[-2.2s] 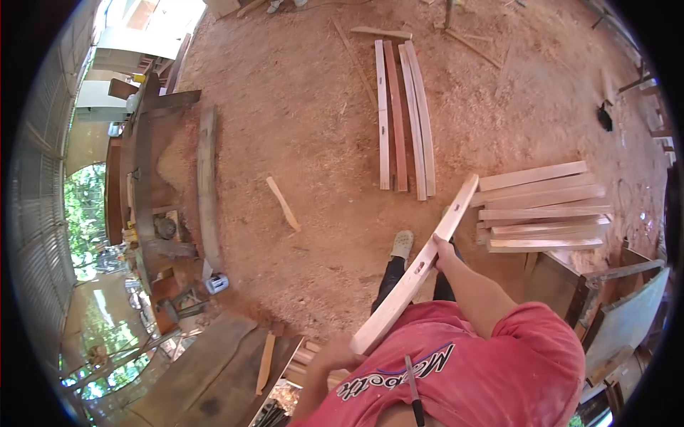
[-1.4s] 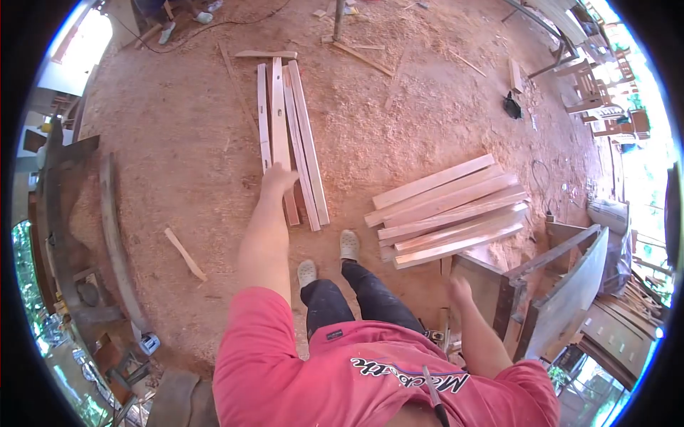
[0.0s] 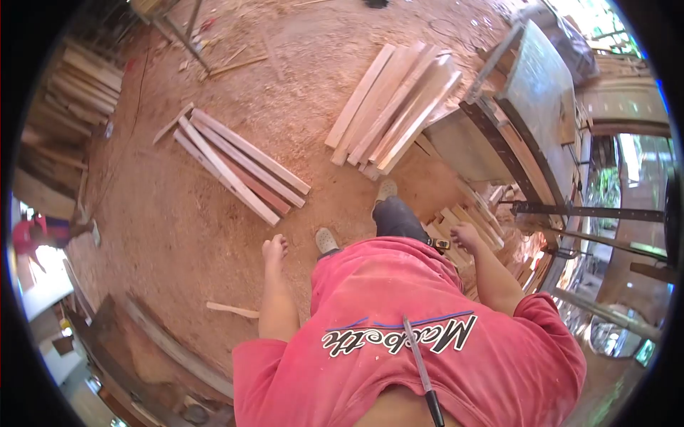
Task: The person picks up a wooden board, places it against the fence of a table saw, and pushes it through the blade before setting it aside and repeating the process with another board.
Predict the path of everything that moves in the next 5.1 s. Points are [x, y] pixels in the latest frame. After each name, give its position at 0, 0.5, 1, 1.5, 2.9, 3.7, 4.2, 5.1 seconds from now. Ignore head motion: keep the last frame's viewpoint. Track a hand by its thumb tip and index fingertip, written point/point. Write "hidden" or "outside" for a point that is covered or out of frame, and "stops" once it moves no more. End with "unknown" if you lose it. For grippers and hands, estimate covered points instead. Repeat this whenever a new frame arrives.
reddish mortised wooden board: [392, 106] [392, 106] [389, 106] [421, 89] [516, 96] [561, 74] [599, 79] [603, 109]
left hand: [279, 234]/[281, 239] [344, 187]/[340, 197] [363, 151]/[358, 146] [405, 130]/[416, 137] [442, 193]/[441, 197] [515, 125]/[506, 113] [576, 112]/[575, 107] [591, 134]/[589, 122]
right hand: [449, 227]/[449, 230] [426, 207]/[434, 194] [435, 197]/[442, 183] [429, 191]/[434, 192] [555, 91]/[542, 80] [619, 88]/[610, 80] unknown

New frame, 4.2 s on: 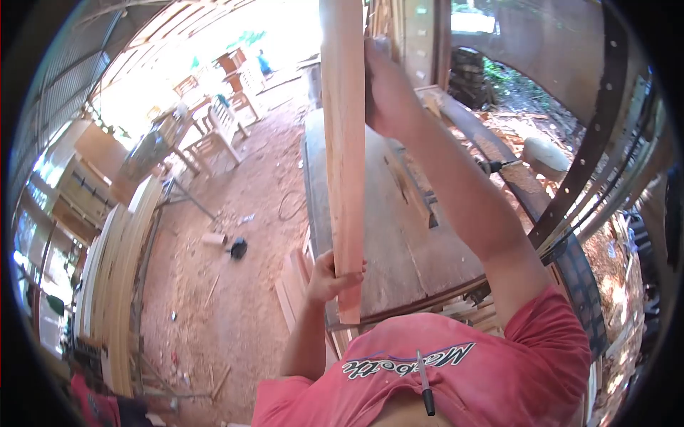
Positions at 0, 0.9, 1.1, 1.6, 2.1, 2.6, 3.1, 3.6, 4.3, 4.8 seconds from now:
reddish mortised wooden board: [345, 133] [405, 113] [409, 117] [407, 114] [398, 131] [398, 141] [394, 142] [395, 135] [388, 117] [363, 112]
left hand: [361, 278]/[360, 258] [427, 180]/[411, 172] [430, 176]/[413, 168] [428, 183]/[412, 167] [418, 172]/[405, 159] [415, 162]/[403, 154] [409, 156]/[399, 150] [407, 150]/[395, 144] [397, 137]/[386, 131] [372, 130]/[366, 130]
right hand: [359, 41]/[334, 49] [383, 65]/[389, 49] [391, 68]/[396, 54] [396, 122]/[406, 109] [392, 109]/[399, 96] [388, 104]/[395, 95] [384, 97]/[387, 88] [380, 98]/[383, 89] [370, 85]/[374, 79] [346, 83]/[350, 75]

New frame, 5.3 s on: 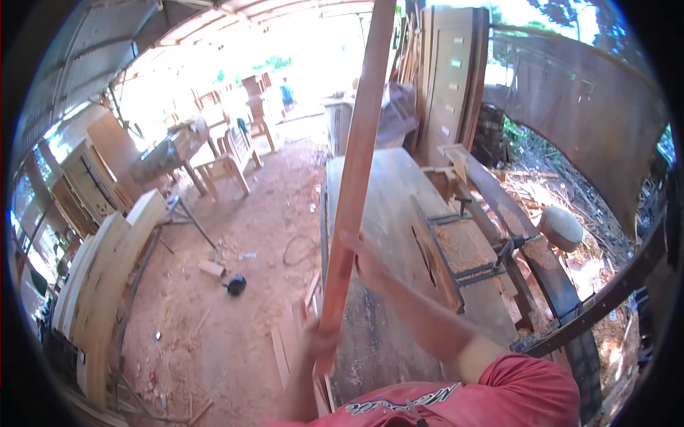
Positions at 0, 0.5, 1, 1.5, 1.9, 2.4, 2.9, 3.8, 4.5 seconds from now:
reddish mortised wooden board: [357, 171] [309, 296] [281, 336] [389, 183] [475, 202] [462, 172] [458, 200] [458, 208] [451, 199]
left hand: [340, 333]/[334, 320] outside/[268, 418] [166, 382]/[164, 341] [393, 120]/[372, 121] [511, 129]/[468, 125] [460, 265]/[452, 244] [462, 270]/[450, 254] [464, 269]/[452, 253] [453, 263]/[445, 246]
right hand: [344, 229]/[339, 230] [329, 264]/[313, 268] [382, 376]/[381, 380] [556, 235]/[541, 221] [449, 216]/[462, 184] [454, 207]/[468, 187] [449, 222]/[457, 204] [446, 234]/[454, 217] [445, 229]/[452, 214]

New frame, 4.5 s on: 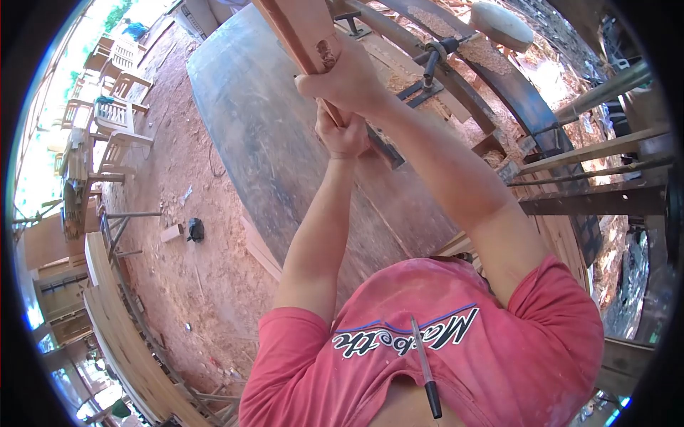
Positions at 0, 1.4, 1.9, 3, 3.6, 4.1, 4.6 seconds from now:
reddish mortised wooden board: [302, 30] [286, 41] [283, 22] outside [145, 46] [98, 125] [223, 211]
left hand: [356, 109]/[334, 91] [322, 73]/[311, 80] [316, 69]/[300, 64] [285, 41]/[271, 40] [246, 148]/[240, 142] [259, 259]/[245, 249] [351, 371]/[338, 366]
right hand: [301, 83]/[310, 51] [271, 45]/[277, 28] [262, 43]/[269, 23] [232, 21]/[241, 7] [181, 144]/[184, 120] [191, 282]/[185, 253] [246, 359]/[233, 351]

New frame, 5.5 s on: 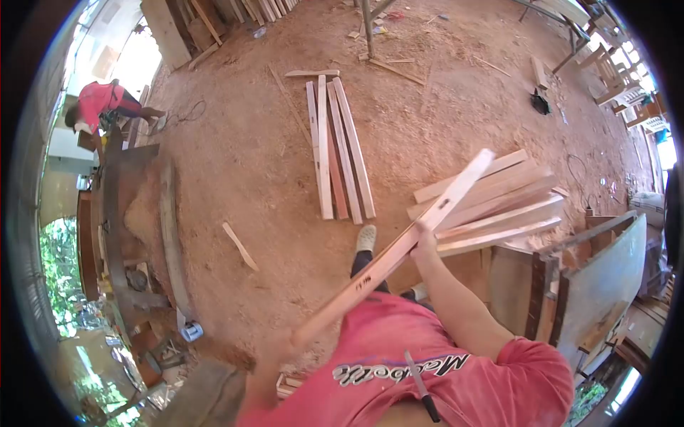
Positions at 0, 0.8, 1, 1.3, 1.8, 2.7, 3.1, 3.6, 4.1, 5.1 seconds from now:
reddish mortised wooden board: [393, 254] [326, 150] [325, 149] [334, 159] [334, 159] [334, 159] [334, 159] hidden hidden hidden
cream mortised wooden board: [500, 234] [500, 234] [500, 234] [500, 234] [493, 240] [499, 260] [459, 247] [537, 233] [576, 296] [641, 282]
left hand: [308, 343]/[291, 336] [334, 179]/[340, 186] [339, 177]/[344, 187] [377, 232]/[362, 233] [434, 246]/[429, 251] [416, 268]/[412, 271] [313, 267]/[321, 260] [402, 254]/[417, 258] [506, 327]/[512, 304] [581, 295]/[588, 289]
right hand: [418, 217]/[415, 219] [437, 283]/[439, 284] [424, 312]/[429, 314] [425, 310]/[443, 310] [437, 317]/[450, 315] [488, 248]/[470, 241] [439, 220]/[429, 222] [555, 254]/[544, 225] [567, 303]/[555, 291] unknown

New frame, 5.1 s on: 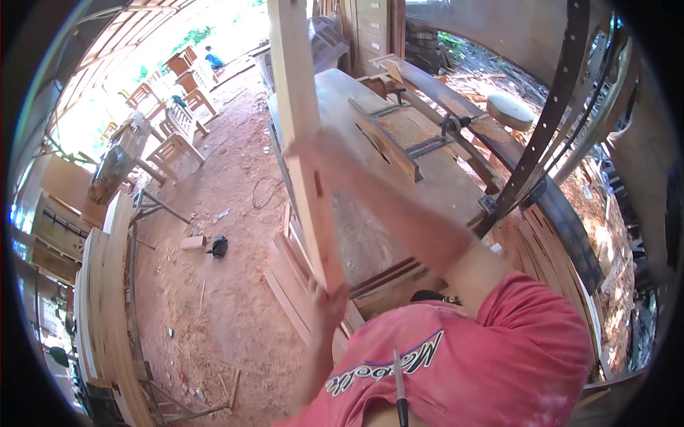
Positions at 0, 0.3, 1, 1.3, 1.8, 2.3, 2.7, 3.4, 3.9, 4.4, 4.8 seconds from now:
cream mortised wooden board: [302, 139] [378, 80] [376, 59] [380, 79] [369, 82] [362, 79] [361, 82] [359, 86] [358, 69] [341, 55] [272, 50]
left hand: [345, 287]/[335, 278] [389, 199]/[375, 183] [409, 152]/[400, 138] [412, 148]/[397, 131] [404, 139]/[388, 124] [396, 131]/[382, 119] [390, 126]/[376, 115] [382, 117]/[368, 110] [375, 111]/[363, 106] [358, 99]/[349, 94] [329, 115]/[326, 104]
right hand: [289, 151]/[294, 151] [359, 84]/[359, 77] [377, 72]/[381, 59] [377, 89]/[382, 76] [374, 91]/[379, 81] [368, 84]/[374, 78] [364, 76]/[367, 65] [356, 73]/[361, 65] [347, 72]/[349, 67] [332, 63]/[337, 58] [297, 81]/[306, 74]

